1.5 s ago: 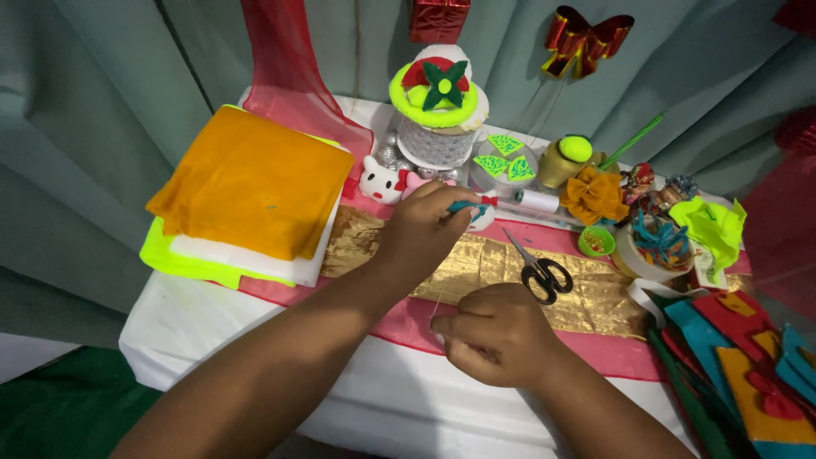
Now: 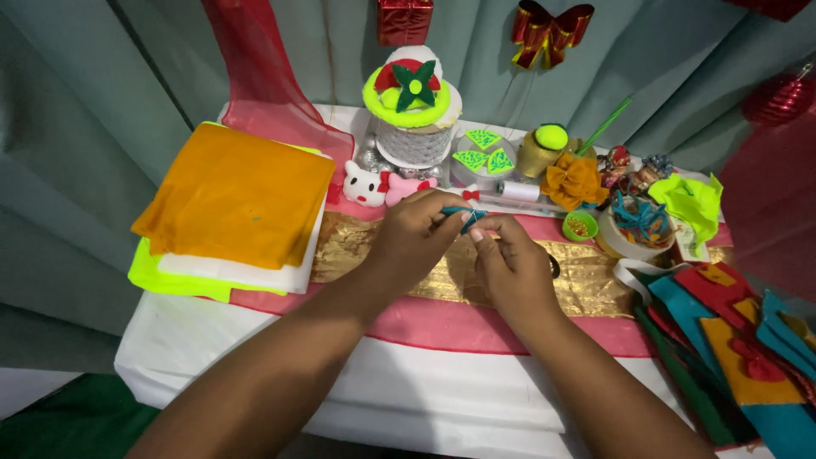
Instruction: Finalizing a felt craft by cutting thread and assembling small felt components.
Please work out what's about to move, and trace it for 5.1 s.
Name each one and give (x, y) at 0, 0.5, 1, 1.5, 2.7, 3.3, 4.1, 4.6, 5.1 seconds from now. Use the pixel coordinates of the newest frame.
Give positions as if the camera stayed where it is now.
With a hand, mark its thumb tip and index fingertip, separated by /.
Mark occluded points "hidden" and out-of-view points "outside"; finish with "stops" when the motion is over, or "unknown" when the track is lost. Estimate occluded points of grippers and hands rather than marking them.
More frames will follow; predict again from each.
small teal felt piece: (464, 214) (466, 216) (470, 218) (467, 213) (479, 234) (498, 276) stops
needle with white thread: (476, 222) (476, 222) (479, 222) (474, 221) (491, 238) (512, 243) (531, 222) stops
left hand: (463, 211)/(470, 202) (463, 214)/(470, 204) (466, 220)/(476, 213) (464, 217)/(473, 208) (475, 237)/(486, 228) (490, 280)/(506, 270) (487, 285)/(500, 274) stops
right hand: (482, 233)/(472, 230) (481, 233)/(471, 229) (481, 232)/(471, 235) (473, 238)/(471, 229) (510, 215)/(503, 215) (532, 194)/(538, 191) (580, 182)/(590, 181) (561, 183)/(567, 182) (559, 183)/(563, 181)

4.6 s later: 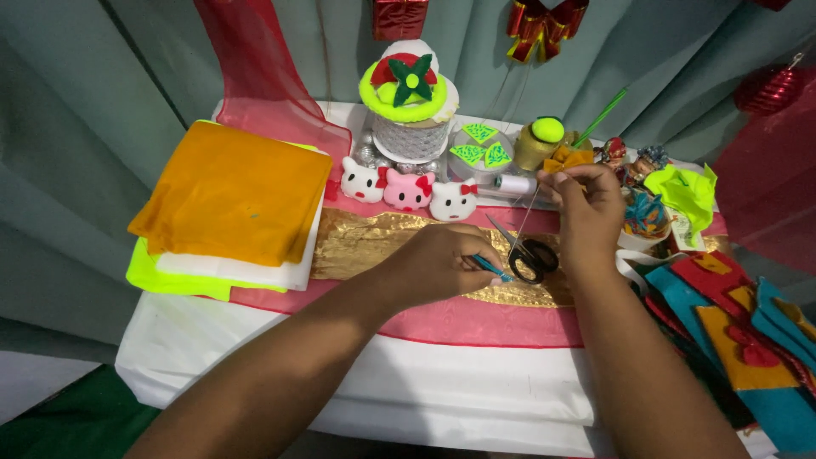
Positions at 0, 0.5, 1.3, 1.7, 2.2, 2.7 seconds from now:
small teal felt piece: (491, 268) (494, 271) (495, 278) (497, 284) (456, 199) (459, 206)
needle with white thread: (528, 215) (527, 218) (528, 219) (529, 223) (487, 207) (476, 225)
left hand: (490, 278)/(503, 267) (492, 281)/(504, 270) (493, 288)/(506, 277) (492, 293)/(506, 281) (457, 209)/(463, 197) (455, 203)/(464, 197)
right hand: (559, 175)/(565, 174) (557, 176)/(561, 173) (556, 175)/(559, 174) (557, 174)/(562, 173) (500, 214)/(497, 204) (478, 228)/(471, 224)

